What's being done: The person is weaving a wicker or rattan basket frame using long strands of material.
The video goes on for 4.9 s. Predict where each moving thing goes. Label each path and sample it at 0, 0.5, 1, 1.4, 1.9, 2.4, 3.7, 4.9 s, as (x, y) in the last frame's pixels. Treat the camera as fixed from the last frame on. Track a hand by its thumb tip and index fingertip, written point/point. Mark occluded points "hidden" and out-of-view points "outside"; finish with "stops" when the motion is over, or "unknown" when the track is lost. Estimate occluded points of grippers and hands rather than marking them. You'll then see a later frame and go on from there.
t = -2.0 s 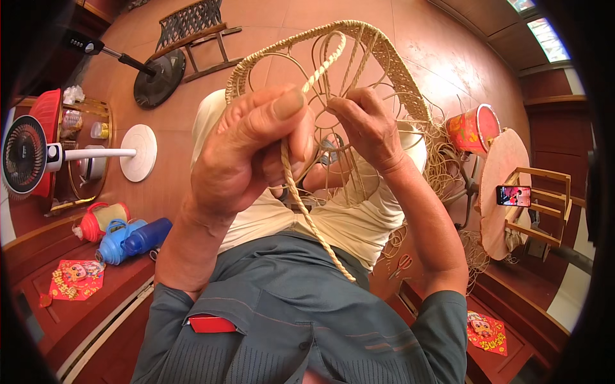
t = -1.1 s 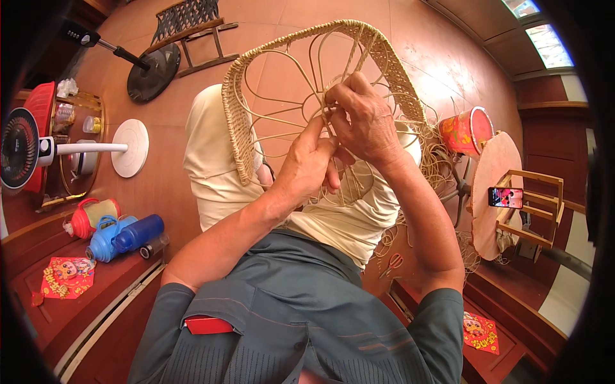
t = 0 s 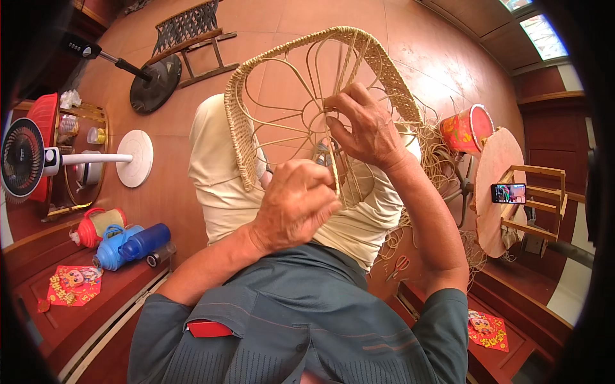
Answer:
partly woven wire basket frame: (317, 115) (317, 115) (318, 118) (320, 109) (324, 101) (323, 101) (331, 103) (321, 65)
twisted straw cord: (334, 171) (334, 185) (190, 16) (256, 43) (262, 57) (264, 72) (284, 74) (262, 32)
left hand: (344, 200)/(330, 193) (332, 222)/(320, 219) (114, 57)/(150, 39) (297, 100)/(288, 82) (287, 78)/(286, 73) (282, 97)/(262, 97) (306, 122)/(293, 119) (208, 52)/(210, 30)
right hand: (334, 118)/(331, 106) (329, 119)/(327, 105) (323, 110)/(329, 108) (320, 103)/(328, 103) (306, 102)/(317, 104) (302, 101)/(311, 97) (312, 115)/(311, 98) (327, 58)/(335, 55)

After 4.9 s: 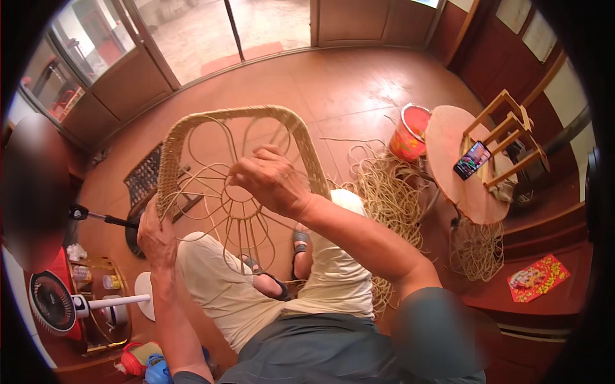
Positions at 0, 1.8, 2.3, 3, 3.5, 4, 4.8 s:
partly woven wire basket frame: (238, 184) (250, 219) (248, 220) (246, 225) stops
twisted straw cord: (187, 182) (199, 183) (239, 210) (249, 243) (175, 251) (238, 233) (247, 238)
left hand: (163, 209)/(157, 192) (261, 234)/(242, 207) (262, 228)/(243, 209) (247, 246)/(248, 237) (129, 265)/(131, 233) (235, 242)/(240, 230) (245, 245)/(253, 258)
right hand: (234, 182)/(239, 176) (269, 221)/(259, 213) (270, 222)/(259, 214) (260, 226)/(256, 211) (252, 221)/(255, 217) (254, 220)/(254, 216) (258, 226)/(255, 220)

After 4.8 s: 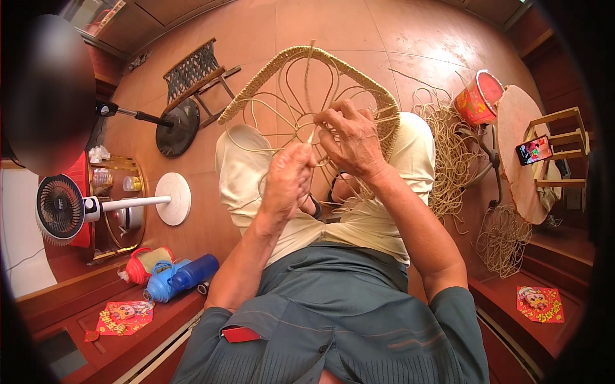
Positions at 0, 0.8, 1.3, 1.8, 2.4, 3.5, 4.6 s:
partly woven wire basket frame: (309, 127) (310, 125) (309, 127) (313, 129) (315, 134) (314, 133) (318, 146)
twisted straw cord: (310, 137) (316, 131) (307, 132) (265, 115) (305, 121) (317, 74) (324, 78)
left hand: (306, 145)/(311, 163) (300, 134)/(312, 131) (310, 136)/(314, 152) (207, 127)/(224, 134) (294, 132)/(307, 116) (314, 41)/(300, 35) (320, 34)/(303, 33)
right hand: (323, 129)/(321, 122) (320, 121)/(319, 119) (324, 124)/(320, 120) (315, 127)/(318, 122) (308, 131)/(313, 127) (316, 129)/(323, 128) (373, 88)/(375, 80)

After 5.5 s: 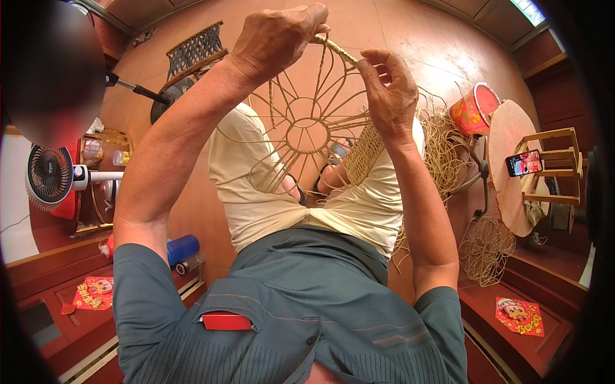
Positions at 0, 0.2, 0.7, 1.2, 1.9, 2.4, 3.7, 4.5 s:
partly woven wire basket frame: (309, 131) (308, 131) (308, 133) (312, 117) (313, 100) (318, 96) (342, 101) (346, 101)
twisted straw cord: (322, 62) (321, 62) (320, 63) (314, 79) (241, 187) (230, 174) (287, 99) (287, 93)
left hand: (325, 24)/(304, 24) (324, 24)/(302, 24) (324, 26)/(302, 26) (314, 50)/(297, 47) (287, 81)/(286, 73) (311, 78)/(297, 75) (252, 113)/(299, 71) (254, 97)/(291, 76)
right hand: (360, 61)/(365, 59) (359, 61)/(364, 58) (358, 60)/(362, 54) (320, 69)/(334, 65) (309, 113)/(326, 109) (316, 122)/(330, 100) (297, 107)/(309, 99) (296, 106)/(314, 104)

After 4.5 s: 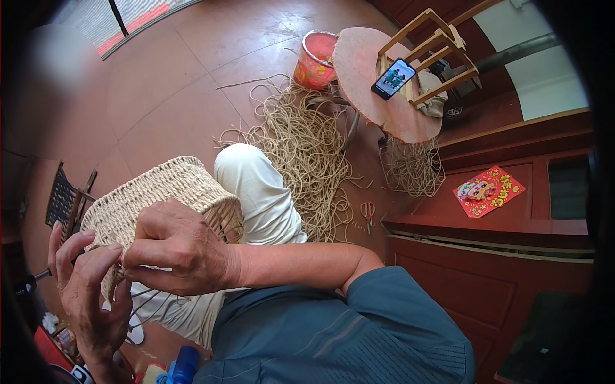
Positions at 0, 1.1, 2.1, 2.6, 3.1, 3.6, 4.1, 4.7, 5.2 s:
partly woven wire basket frame: (161, 221) (136, 250) (130, 248) (132, 252) (129, 245) (130, 234) (135, 238) (127, 246) (128, 249)
twisted straw cord: (120, 267) (137, 331) (123, 248) (121, 241) (135, 253) (118, 221) (123, 232) (126, 229) (129, 230)
left hand: (110, 278)/(110, 255) (116, 249)/(112, 232) (109, 232)/(106, 186) (105, 231)/(100, 183) (161, 300)/(155, 287) (133, 230)/(131, 207) (134, 227)/(125, 210) (130, 220)/(126, 202) (131, 218)/(127, 200)
right hand: (133, 271)/(139, 264) (151, 258)/(141, 251) (141, 246)/(129, 230) (142, 245)/(128, 229) (134, 236)/(131, 224) (128, 225)/(126, 211) (133, 225)/(126, 210) (134, 219)/(127, 205) (139, 214)/(132, 201)

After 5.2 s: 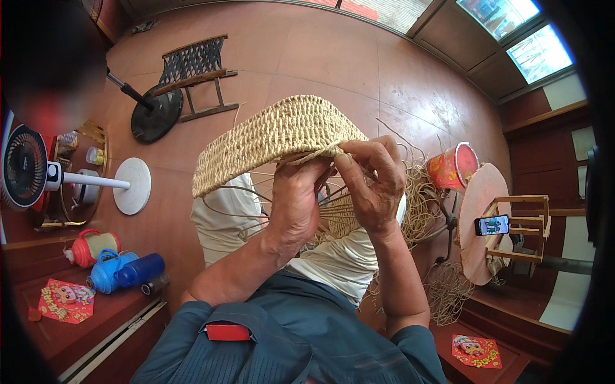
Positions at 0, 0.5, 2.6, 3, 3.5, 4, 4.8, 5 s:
partly woven wire basket frame: (288, 165) (283, 164) (302, 151) (312, 163) (312, 167) (317, 171) (316, 175) (314, 175)
twisted straw cord: (309, 156) (311, 157) (315, 144) (303, 133) (300, 132) (305, 132) stops
left hand: (323, 152)/(330, 137) (325, 154)/(331, 138) (318, 149)/(323, 135) (317, 150)/(321, 134) (318, 142)/(318, 137) (323, 143)/(317, 141) (319, 139)/(326, 131) (318, 137)/(325, 132)
right hand: (336, 158)/(344, 146) (337, 156)/(345, 137) (334, 148)/(340, 137) (327, 140)/(336, 130) (323, 137)/(332, 128) (324, 139)/(334, 125) stops

